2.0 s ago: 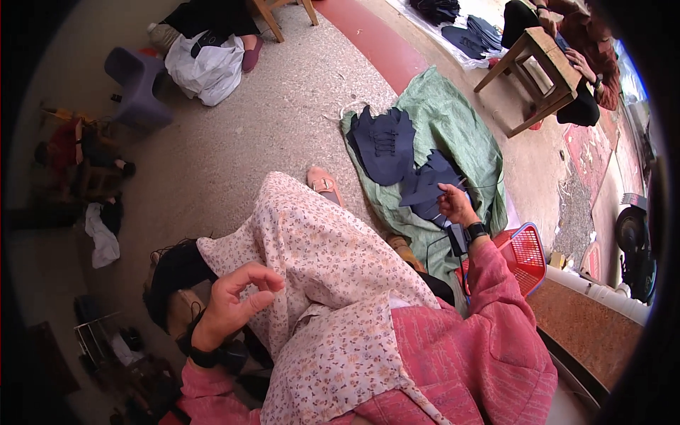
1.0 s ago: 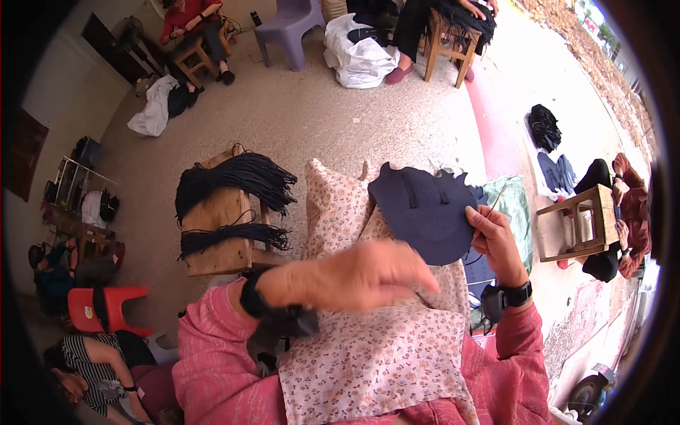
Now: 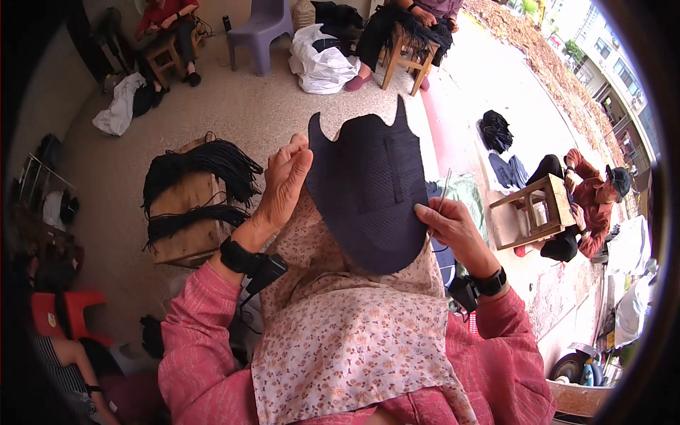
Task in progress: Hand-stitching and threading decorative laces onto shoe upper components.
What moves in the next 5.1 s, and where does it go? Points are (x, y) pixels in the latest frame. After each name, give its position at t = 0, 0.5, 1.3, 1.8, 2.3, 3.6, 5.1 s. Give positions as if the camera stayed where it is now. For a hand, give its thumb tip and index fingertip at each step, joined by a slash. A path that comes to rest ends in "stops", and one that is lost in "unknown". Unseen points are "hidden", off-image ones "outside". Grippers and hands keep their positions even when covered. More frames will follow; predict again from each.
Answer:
navy fabric shoe upper: (368, 191) (377, 183) (433, 175) (421, 179) (421, 179) (410, 185) (394, 164)
large metal lacing needle: (444, 191) (448, 203) (404, 197) (372, 260) (430, 227) (449, 184) (383, 181)
black lace: hidden hidden hidden (400, 186) (329, 220) hidden hidden
left hand: (307, 148)/(311, 159) (333, 135)/(340, 142) (327, 158)/(308, 142) (385, 192)/(389, 213) (141, 142)/(149, 150) (360, 185)/(355, 164) (369, 189)/(359, 169)
right hand: (421, 206)/(423, 222) (446, 190)/(438, 208) (408, 219)/(400, 221) (388, 273)/(386, 272) (431, 249)/(429, 269) (447, 186)/(430, 193) (395, 191)/(394, 187)

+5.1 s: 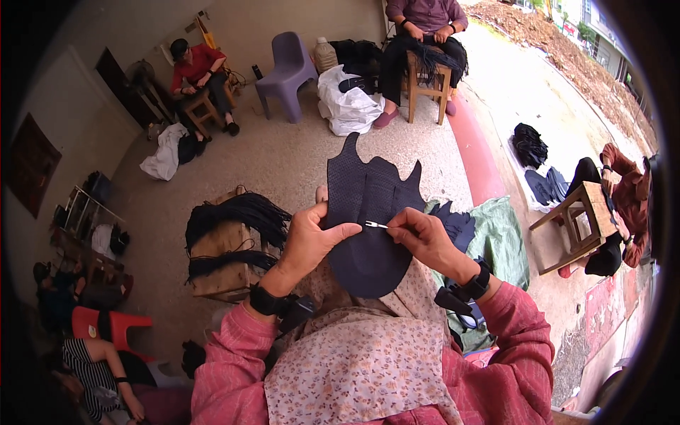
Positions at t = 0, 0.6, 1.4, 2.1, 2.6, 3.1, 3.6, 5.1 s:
navy fabric shoe upper: (370, 212) (371, 218) (367, 215) (367, 215) (362, 223) (371, 230) (374, 230) (373, 235)
large metal lacing needle: (380, 225) (369, 225) (383, 226) (399, 228) (360, 231) (357, 231) (364, 232) (374, 231)
black lace: hidden hidden (339, 205) (339, 275) (322, 222) (344, 230) (350, 227) (365, 229)
left hand: (360, 235)/(353, 217) (373, 232)/(372, 217) (327, 233)/(342, 232) (341, 244)/(351, 232) (331, 226)/(337, 213) (338, 234)/(339, 228) (338, 229)/(342, 223) (363, 228)/(362, 221)
right hand: (392, 234)/(391, 230) (383, 234)/(388, 232) (358, 245)/(350, 236) (345, 260)/(341, 271) (369, 240)/(367, 228) (377, 235)/(379, 228) (376, 241)/(381, 229) (381, 237)/(383, 233)

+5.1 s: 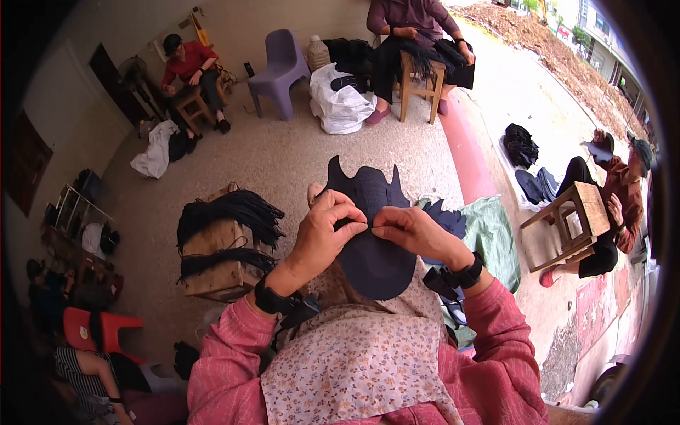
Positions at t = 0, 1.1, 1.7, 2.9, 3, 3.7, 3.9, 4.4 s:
large metal lacing needle: (372, 227) hidden (434, 172) (380, 184) (376, 179) (412, 213) (418, 157) (386, 209)
black lace: (367, 225) (388, 236) (402, 201) (389, 249) (389, 249) (356, 250) (346, 218) (344, 246)
left hand: (361, 225)/(360, 218) (343, 208)/(332, 200) (374, 257)/(369, 205) (335, 291)/(330, 275) (345, 281)/(339, 267) (339, 233)/(336, 229) (334, 208)/(337, 219) (331, 242)/(329, 247)
right hand: (378, 233)/(380, 230) (476, 227)/(479, 232) (432, 181)/(441, 178) (392, 197)/(376, 188) (387, 189)/(373, 178) (400, 222)/(406, 218) (410, 175)/(410, 179) (403, 212)/(399, 204)

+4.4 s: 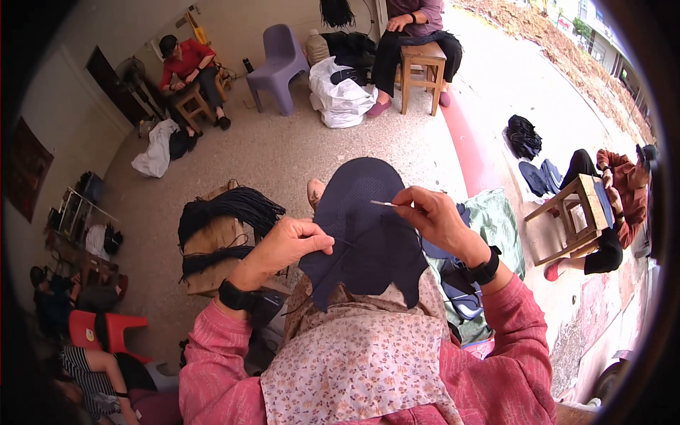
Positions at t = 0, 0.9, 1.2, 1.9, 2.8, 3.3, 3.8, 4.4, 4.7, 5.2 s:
large metal lacing needle: (387, 204) (372, 226) (380, 217) (377, 229) (359, 228) (360, 229) (355, 230) (358, 228) (363, 231) (359, 235)
black lace: (344, 243) (345, 177) (345, 177) (345, 177) (323, 202) (326, 202) (334, 173) (347, 167) (356, 172) (346, 195)
left hand: (330, 239)/(329, 245) (341, 220)/(325, 188) (358, 236)/(339, 189) (366, 237)/(361, 216) (271, 267)/(274, 275) (312, 257)/(316, 251) (316, 233)/(317, 224) (339, 223)/(344, 218) (348, 228)/(348, 226) (348, 253)/(346, 231)
right hand: (404, 207)/(400, 198) (395, 240)/(387, 229) (405, 231)/(395, 219) (397, 238)/(392, 232) (378, 232)/(381, 230) (379, 234)/(381, 230) (376, 234)/(379, 232) (377, 234)/(377, 230) (375, 234)/(377, 231) (377, 240)/(379, 239)

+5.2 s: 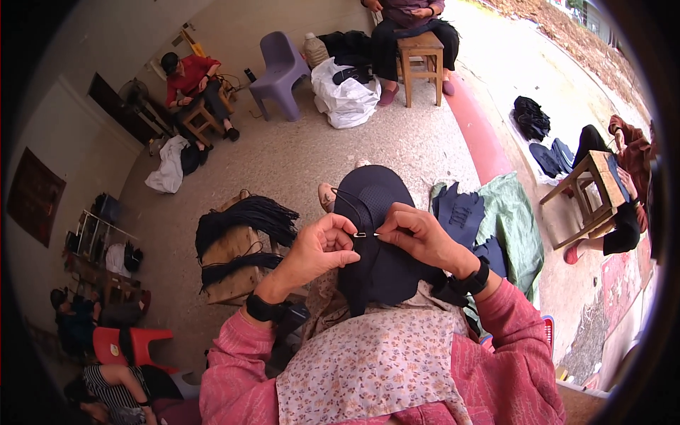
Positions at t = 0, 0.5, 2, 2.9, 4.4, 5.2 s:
large metal lacing needle: (365, 235) (389, 235) hidden (416, 244) (372, 226) (380, 177)
black lace: (346, 197) (360, 200) (378, 226) (327, 216) (347, 208) (366, 193)
left hand: (357, 253)/(353, 232) (336, 202)/(339, 216) (376, 230)/(369, 221) (374, 260)/(368, 247) (348, 266)/(338, 270) (363, 260)/(360, 223)
right hand: (385, 238)/(386, 237) (426, 243)/(415, 233) (427, 207)/(421, 206) (410, 259)/(399, 250) (381, 237)/(382, 224) (379, 189)/(377, 185)

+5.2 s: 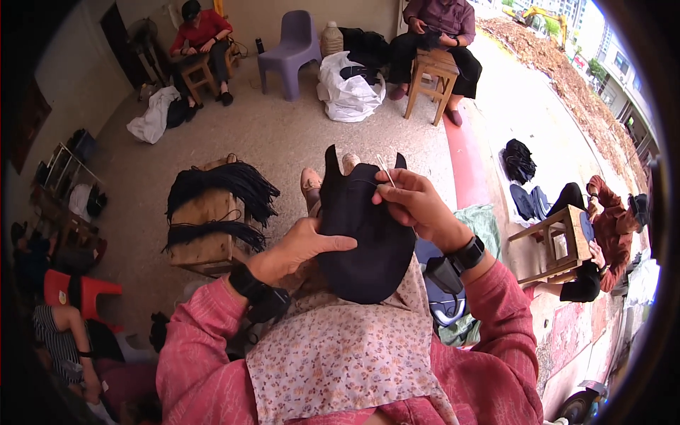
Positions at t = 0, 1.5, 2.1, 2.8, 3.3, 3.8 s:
large metal lacing needle: (387, 173) (381, 66) (423, 153) (378, 231) (388, 240) (395, 223)
black lace: (370, 185) (384, 151) (365, 179) (370, 205) (376, 207) (378, 219)
left hand: (354, 249)/(353, 212) (375, 145)/(384, 147) (364, 130)/(376, 140) (362, 250)/(362, 233) (366, 255)/(368, 243) (368, 256)/(361, 246)
right hand: (384, 184)/(381, 181) (401, 75)/(380, 81) (414, 170)/(418, 173) (390, 242)/(396, 234) (394, 256)/(397, 249) (394, 239)/(395, 235)

